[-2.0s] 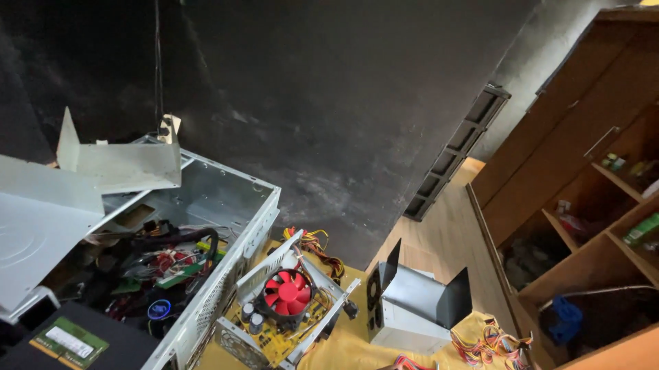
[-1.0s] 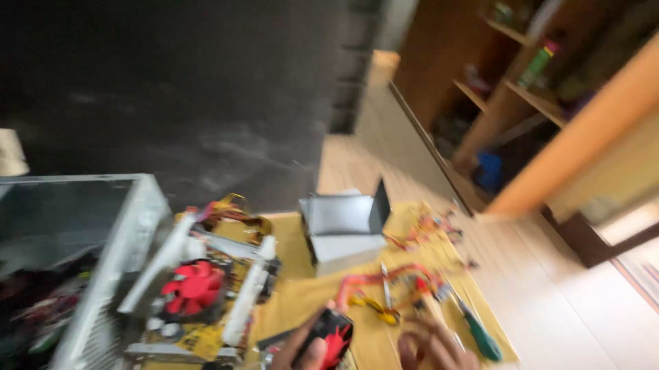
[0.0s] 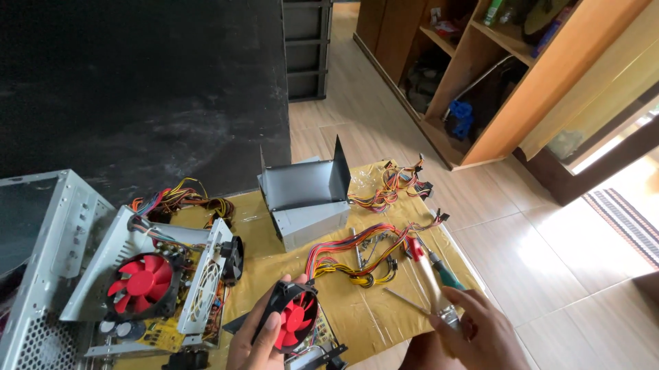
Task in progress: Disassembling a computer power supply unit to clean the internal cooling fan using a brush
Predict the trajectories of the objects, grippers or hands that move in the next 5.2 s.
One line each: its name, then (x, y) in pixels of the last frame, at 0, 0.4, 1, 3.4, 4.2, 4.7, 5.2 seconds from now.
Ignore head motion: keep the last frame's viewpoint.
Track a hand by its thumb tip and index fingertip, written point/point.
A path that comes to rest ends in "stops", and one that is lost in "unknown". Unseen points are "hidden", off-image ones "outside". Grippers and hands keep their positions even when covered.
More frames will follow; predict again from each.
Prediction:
small black cooling fan with red blades: (292, 317) (297, 321) (292, 329) (281, 329) (284, 321) stops
wooden paintbrush with red-tipped handle: (437, 298) (397, 352) (324, 366) hidden (394, 332) hidden hidden
left hand: (277, 313)/(285, 280) (276, 311)/(291, 274) (264, 310)/(292, 283) (253, 304)/(283, 288) (251, 298)/(282, 281) stops
right hand: (431, 320)/(437, 296) (388, 364)/(371, 345) (326, 362)/(312, 355) (332, 332)/(314, 302) (328, 323)/(319, 312) (305, 353)/(305, 296) unknown

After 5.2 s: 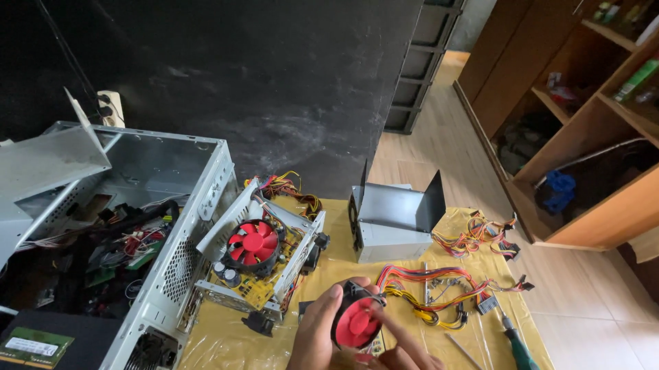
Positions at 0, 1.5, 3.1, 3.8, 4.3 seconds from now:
wooden paintbrush with red-tipped handle: hidden outside hidden outside (462, 369)
left hand: (337, 287)/(364, 284) (335, 287)/(362, 282) (334, 291)/(363, 285) (334, 292)/(362, 285) (349, 302)/(362, 285)

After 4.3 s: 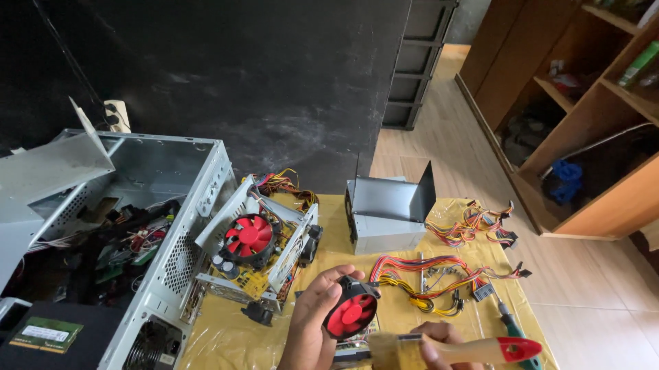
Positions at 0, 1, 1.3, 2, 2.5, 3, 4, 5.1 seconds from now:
small black cooling fan with red blades: (352, 310) (391, 323) (374, 321) (342, 305) (354, 311) (354, 309) (351, 310) (364, 316)
wooden paintbrush with red-tipped handle: (453, 351) (455, 314) (428, 287) (416, 333) (418, 347) (408, 358) (416, 358) (446, 328)
left hand: (337, 286)/(352, 272) outside/(388, 285) (363, 309)/(367, 274) (324, 292)/(336, 259) (339, 298)/(357, 274) (337, 300)/(357, 279) (330, 295)/(353, 275) (349, 306)/(374, 285)
right hand: (421, 339)/(412, 338) (415, 321)/(430, 325) (401, 318)/(403, 305) (372, 331)/(372, 303) (402, 332)/(373, 326) (371, 352)/(364, 329) (405, 335)/(380, 338) (410, 330)/(396, 305)

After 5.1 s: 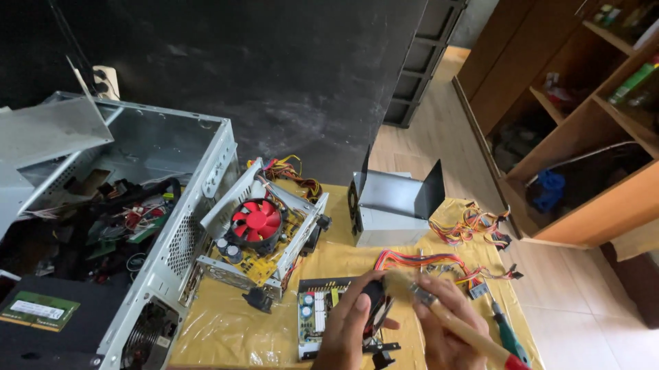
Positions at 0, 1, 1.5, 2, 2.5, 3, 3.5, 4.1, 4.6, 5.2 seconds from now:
small black cooling fan with red blades: (375, 306) (366, 302) (359, 306) (356, 303) (369, 309) (371, 312) (365, 308) (360, 305) (374, 303) (392, 316)
wooden paintbrush with red-tipped handle: (453, 323) (443, 335) (444, 343) (448, 341) (459, 333) (446, 344) (458, 321) (450, 329) (448, 352) (468, 321)
left hand: (363, 296)/(384, 277) (347, 287)/(371, 272) (326, 283)/(360, 271) (321, 282)/(356, 268) (361, 298)/(380, 278) (362, 303)/(379, 281) (360, 303)/(370, 278) (344, 291)/(359, 273) (356, 291)/(374, 276) (405, 326)/(390, 277)
right hand: (418, 323)/(405, 298) (416, 336)/(412, 327) (411, 328)/(415, 317) (408, 325)/(404, 316) (414, 325)/(401, 308) (402, 341)/(400, 313) (421, 322)/(405, 304) (409, 318)/(402, 304) (394, 346)/(390, 321) (442, 319)/(425, 297)

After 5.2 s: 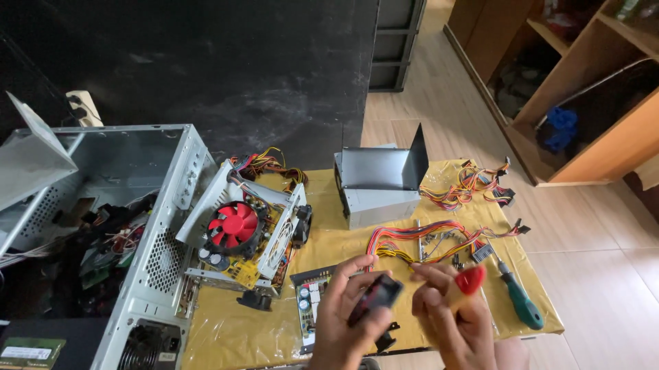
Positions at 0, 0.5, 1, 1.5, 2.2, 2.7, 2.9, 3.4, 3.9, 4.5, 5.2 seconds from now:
small black cooling fan with red blades: (375, 302) (403, 301) (389, 304) (382, 299) (379, 302) (380, 306) (383, 308) (383, 306) (386, 301) stops
wooden paintbrush with red-tipped handle: (457, 294) (444, 267) (444, 326) (499, 330) (444, 327) (439, 342) (440, 336) (446, 344) (463, 351) (445, 360) (469, 355)
left hand: (385, 312)/(373, 260) (421, 353)/(383, 257) (404, 323)/(378, 268) (394, 317)/(365, 263) (398, 318)/(369, 268) (387, 320)/(371, 273) (397, 323)/(374, 274) (393, 321)/(375, 274) (401, 312)/(372, 269) (403, 312)/(375, 271) (407, 312)/(376, 270)
right hand: (429, 296)/(411, 275) (422, 283)/(402, 268) (435, 317)/(426, 311) (481, 331)/(449, 295) (429, 321)/(440, 317) (408, 340)/(395, 321) (397, 336)/(389, 317) (408, 338)/(393, 317) (429, 349)/(412, 296) (429, 341)/(408, 299) (428, 350)/(438, 360)

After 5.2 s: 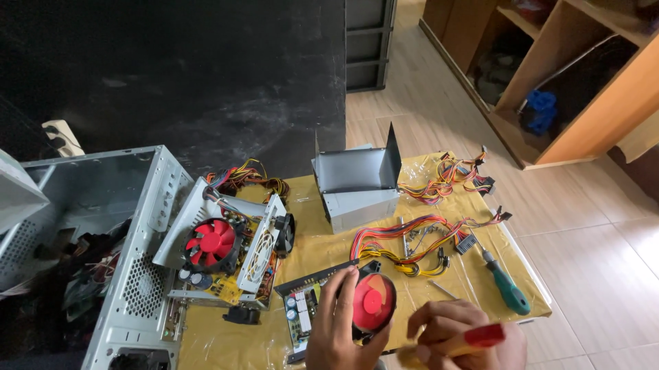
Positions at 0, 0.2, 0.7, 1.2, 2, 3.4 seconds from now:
wooden paintbrush with red-tipped handle: (451, 346) (433, 346) (444, 342) (445, 349) (429, 324) (428, 352)
right hand: (410, 346)/(422, 355) (401, 342)/(412, 330) (414, 343)/(418, 354) (416, 352)/(398, 327) (396, 330)/(393, 310) (396, 337)/(380, 292)

